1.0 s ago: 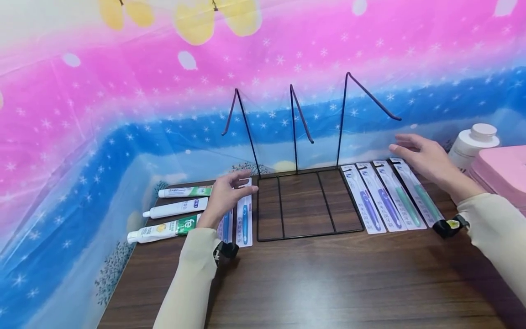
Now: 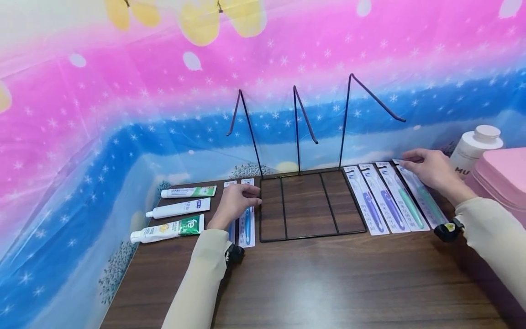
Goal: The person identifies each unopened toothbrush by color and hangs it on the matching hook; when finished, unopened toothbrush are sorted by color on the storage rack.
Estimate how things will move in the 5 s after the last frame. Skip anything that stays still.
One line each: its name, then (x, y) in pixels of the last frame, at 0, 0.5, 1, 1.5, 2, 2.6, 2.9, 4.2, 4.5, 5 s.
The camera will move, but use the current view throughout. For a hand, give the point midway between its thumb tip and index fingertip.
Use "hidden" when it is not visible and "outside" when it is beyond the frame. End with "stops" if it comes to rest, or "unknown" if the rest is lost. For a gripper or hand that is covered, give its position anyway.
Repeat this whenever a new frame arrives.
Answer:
green toothbrush in package: (421, 196) (420, 194) (420, 194) (419, 194) (423, 188) (420, 174) (421, 171) (401, 166) (395, 164) (382, 151)
right hand: (389, 158) (395, 164) (398, 170) (398, 171) (400, 164) (400, 141) (399, 137) (396, 147) (389, 144) (378, 130)

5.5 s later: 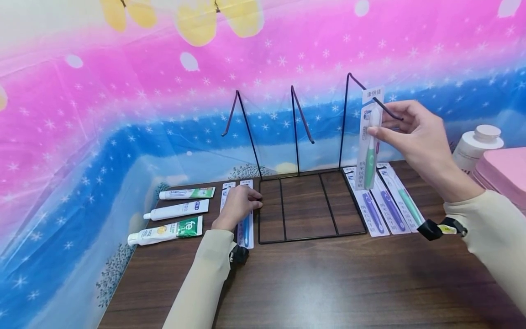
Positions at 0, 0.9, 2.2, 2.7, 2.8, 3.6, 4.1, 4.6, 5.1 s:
green toothbrush in package: (369, 141) (362, 130) (358, 128) stops
green toothbrush in package: (401, 198) (401, 198) (401, 198) (404, 195) (405, 194) (415, 186) (415, 174) (415, 164) hidden
right hand: (365, 122) (357, 113) (383, 158) (383, 171) (382, 172) (386, 165) (391, 151) (398, 144) (412, 141)

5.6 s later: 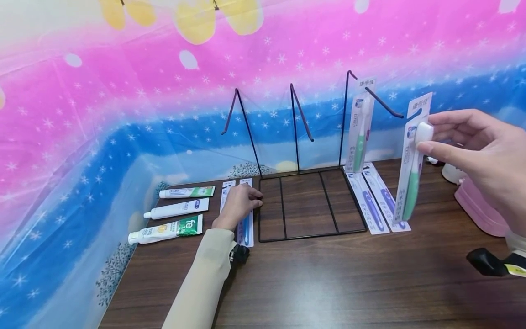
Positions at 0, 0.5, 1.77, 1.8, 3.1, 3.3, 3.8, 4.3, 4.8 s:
green toothbrush in package: (413, 161) (402, 164) (378, 149) (378, 148) (365, 136) stops
right hand: (413, 136) (401, 142) (377, 126) (377, 126) (364, 115) (365, 117) (377, 122) (381, 133) (374, 154)

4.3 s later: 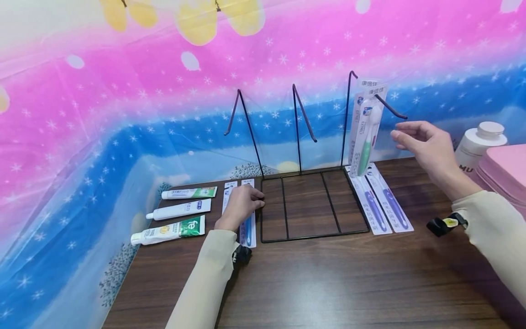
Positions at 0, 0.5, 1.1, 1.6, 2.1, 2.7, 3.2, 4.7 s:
purple toothbrush in package: (387, 198) (387, 198) (387, 198) (390, 196) (394, 197) (400, 185) (414, 172) (357, 173)
right hand: (383, 133) (376, 154) (368, 168) (366, 172) (370, 169) (381, 154) (400, 144) (353, 152)

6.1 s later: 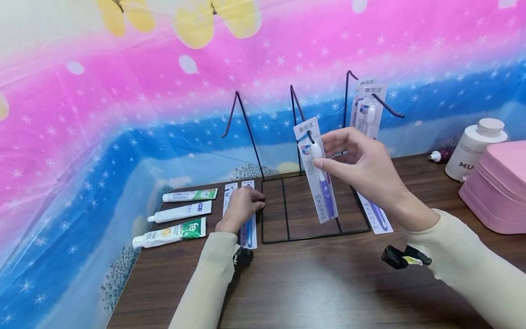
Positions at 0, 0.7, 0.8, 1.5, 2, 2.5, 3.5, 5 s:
purple toothbrush in package: (317, 173) (309, 156) (308, 154) (302, 143) (303, 140) stops
right hand: (312, 154) (304, 139) (304, 136) (298, 126) (301, 127) (323, 146) (373, 156) unknown

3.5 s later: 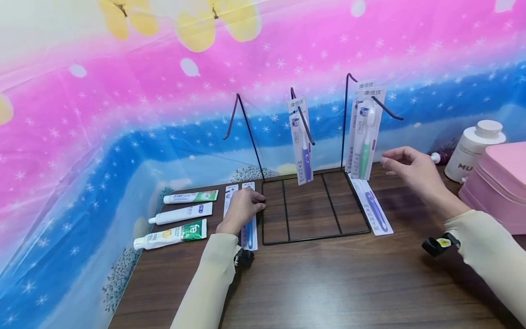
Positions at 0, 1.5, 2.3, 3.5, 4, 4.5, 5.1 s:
purple toothbrush in package: (371, 202) hidden (385, 195) (407, 161) (405, 152) hidden (327, 182)

